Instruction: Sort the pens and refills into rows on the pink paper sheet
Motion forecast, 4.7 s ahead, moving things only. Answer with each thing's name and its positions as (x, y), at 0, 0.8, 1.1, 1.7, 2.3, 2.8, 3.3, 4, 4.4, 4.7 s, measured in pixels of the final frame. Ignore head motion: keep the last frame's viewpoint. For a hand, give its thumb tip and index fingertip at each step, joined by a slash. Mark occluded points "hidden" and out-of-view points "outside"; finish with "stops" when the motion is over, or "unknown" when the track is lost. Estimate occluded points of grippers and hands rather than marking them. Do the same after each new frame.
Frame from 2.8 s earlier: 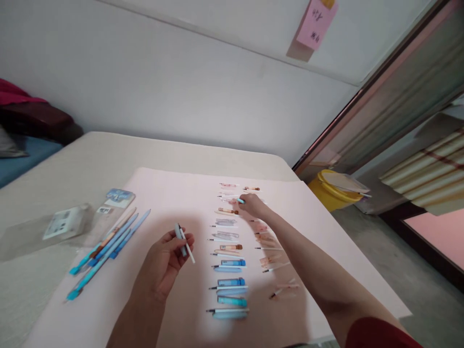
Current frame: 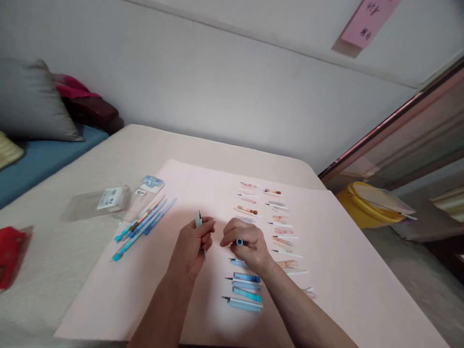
light blue pen front barrel: (198, 221) (204, 223) (204, 222) (194, 221) (199, 221) (198, 220) (197, 236) (195, 228) (203, 232) (202, 230)
white pen refill: (202, 242) hidden hidden (200, 242) (201, 249) (203, 249) (202, 240) (202, 232) stops
turquoise pen top barrel: (239, 242) (223, 226) (221, 227) (229, 224) (223, 218) (227, 215) (230, 216) (228, 227) (231, 218) (231, 212)
left hand: (216, 220)/(213, 221) (217, 224)/(216, 227) (215, 225)/(216, 228) (209, 220)/(211, 216) (213, 221)/(211, 213) (209, 216)/(212, 214) (199, 217)/(205, 215) (191, 213)/(201, 211) (203, 221)/(205, 212) (208, 222)/(206, 212)
right hand: (232, 245)/(222, 248) (223, 227)/(214, 215) (223, 229)/(212, 216) (222, 226)/(213, 219) (215, 222)/(208, 225) (217, 218)/(219, 223) (217, 221)/(221, 225) (216, 231)/(217, 233) (216, 223)/(215, 220) (218, 215)/(216, 213)

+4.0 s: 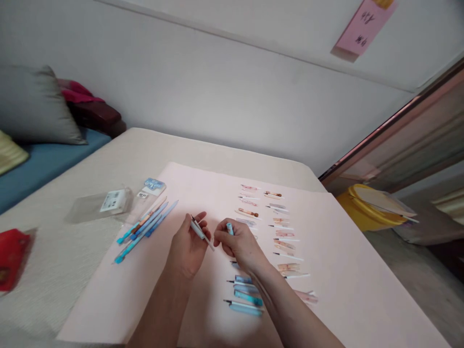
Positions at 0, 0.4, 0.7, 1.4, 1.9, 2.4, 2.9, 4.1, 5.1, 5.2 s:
light blue pen front barrel: (197, 230) (205, 234) (203, 233) (206, 240) (206, 240) (205, 240) (205, 238) (194, 231) (181, 221) (181, 220)
white pen refill: (204, 235) (206, 234) (206, 237) (209, 244) (209, 244) (208, 244) (208, 243) (202, 228) (200, 246) (202, 246)
turquoise pen top barrel: (230, 229) (233, 220) (232, 215) (222, 204) (224, 203) (224, 204) (224, 204) (223, 244) (226, 261) (228, 260)
left hand: (192, 215)/(203, 214) (204, 224)/(206, 215) (210, 225)/(208, 214) (215, 225)/(213, 225) (216, 224)/(213, 226) (216, 224)/(212, 225) (214, 222)/(212, 224) (194, 210)/(195, 211) (179, 214)/(174, 207) (179, 213)/(174, 206)
right hand: (218, 234)/(218, 235) (218, 225)/(217, 223) (219, 218)/(217, 216) (215, 213)/(211, 213) (217, 213)/(212, 213) (215, 214)/(212, 213) (215, 215)/(214, 213) (206, 245)/(209, 247) (215, 267)/(212, 268) (216, 265)/(213, 267)

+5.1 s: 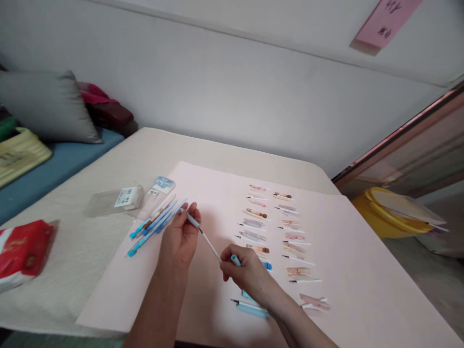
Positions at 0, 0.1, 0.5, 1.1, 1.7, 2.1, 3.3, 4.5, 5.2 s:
light blue pen front barrel: (191, 218) (191, 217) (200, 215) (216, 223) (208, 220) (207, 219) (221, 222) (222, 226) (214, 227)
white pen refill: (210, 244) (211, 244) (222, 231) (229, 231) (238, 235) (239, 237) (244, 210) (223, 225) (211, 223)
turquoise pen top barrel: (236, 260) (237, 260) (244, 244) (237, 244) (268, 252) (269, 253) (269, 224) (246, 229) (225, 231)
left hand: (189, 211)/(184, 205) (189, 210)/(184, 203) (196, 212)/(197, 210) (214, 218)/(213, 220) (205, 217)/(204, 218) (203, 217)/(202, 216) (216, 221)/(218, 219) (221, 224)/(218, 222) (216, 224)/(211, 223)
right hand: (224, 266)/(221, 267) (225, 264)/(222, 266) (236, 242)/(232, 248) (234, 235)/(232, 237) (256, 244)/(251, 244) (256, 246)/(254, 250) (257, 221)/(256, 227) (238, 234)/(235, 239) (224, 231)/(220, 230)

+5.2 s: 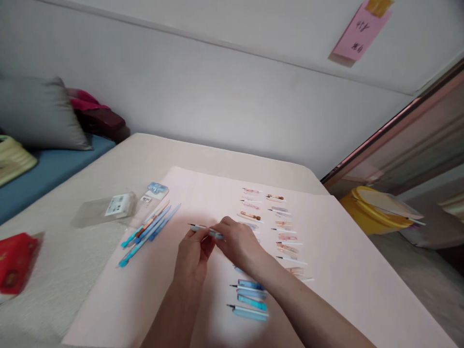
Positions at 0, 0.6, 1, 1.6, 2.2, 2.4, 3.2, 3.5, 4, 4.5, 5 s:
light blue pen front barrel: (207, 232) (204, 224) (220, 192) (221, 188) stops
white pen refill: (204, 228) (205, 223) (222, 191) (222, 187) stops
turquoise pen top barrel: (218, 236) (227, 204) (231, 190) (229, 186) (235, 181) (233, 177) (232, 175) (232, 178) (223, 183) (230, 187) (230, 187)
left hand: (210, 229)/(205, 228) (208, 229)/(206, 228) (209, 229)/(206, 228) (210, 230)/(208, 227) (210, 230)/(207, 226) (210, 229)/(208, 227) (209, 230)/(207, 226) (209, 230)/(207, 226) (209, 230)/(206, 226) (206, 229)/(204, 226) (203, 238)/(200, 235)
right hand: (218, 236)/(214, 235) (214, 228)/(213, 228) (227, 196)/(228, 195) (225, 188)/(227, 187) (232, 175)/(228, 177) (233, 171)/(230, 172) (232, 172)/(228, 169) (229, 177)/(226, 177) (224, 186)/(221, 185) (240, 203)/(236, 204) (245, 264)/(239, 269)

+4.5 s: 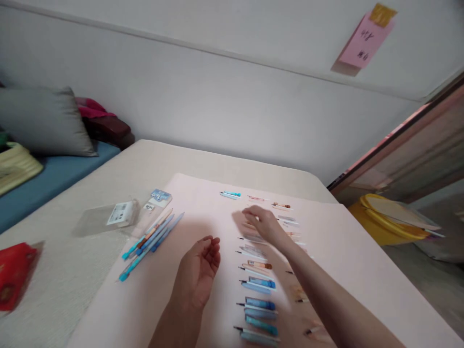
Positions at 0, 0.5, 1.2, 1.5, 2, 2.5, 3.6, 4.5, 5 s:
pale periwinkle pen front barrel: (176, 221) (176, 221) (176, 221) (176, 221) (174, 223) (219, 227) (241, 262) (238, 262) (221, 257)
blue pen top barrel: (159, 243) (159, 243) (159, 243) (159, 243) (189, 253) (227, 267) (271, 331) (269, 326) (248, 301)
left hand: (211, 241)/(210, 238) (208, 252)/(205, 248) (156, 241)/(153, 241) (135, 242)/(135, 244) (167, 246)/(166, 247) (230, 266)/(230, 271) (254, 270)/(256, 263) (249, 267)/(249, 258) (230, 255)/(225, 256)
right hand: (247, 213)/(242, 214) (255, 284)/(248, 289) (289, 276)/(279, 278) (299, 268)/(288, 267) (291, 270)/(279, 270) (272, 279)/(262, 275) (265, 299)/(259, 316) (261, 300)/(257, 317) (251, 304)/(252, 323)

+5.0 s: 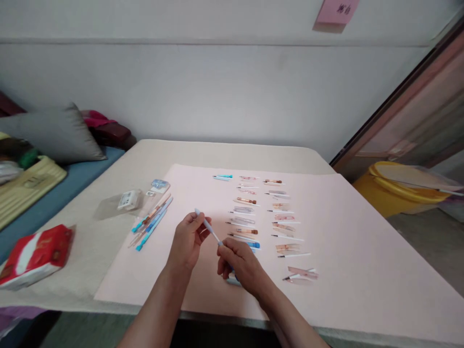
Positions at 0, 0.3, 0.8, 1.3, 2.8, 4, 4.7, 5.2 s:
pale periwinkle pen front barrel: (204, 221) (196, 218) (203, 220) (203, 220) (193, 211) (194, 213) (192, 214) (196, 214)
blue pen top barrel: (223, 248) (230, 262) (231, 250) (228, 242) hidden (221, 182) stops
left hand: (204, 214)/(203, 217) (195, 211)/(194, 214) (202, 213)/(202, 215) (202, 212)/(204, 214) (193, 204)/(191, 206) (193, 208)/(192, 210) (191, 208)/(190, 209) (195, 207)/(195, 211)
right hand: (220, 246)/(221, 259) (221, 249)/(222, 259) (231, 234)/(225, 239) (226, 246)/(220, 237) (213, 183)/(216, 180) (222, 243)/(221, 249) stops

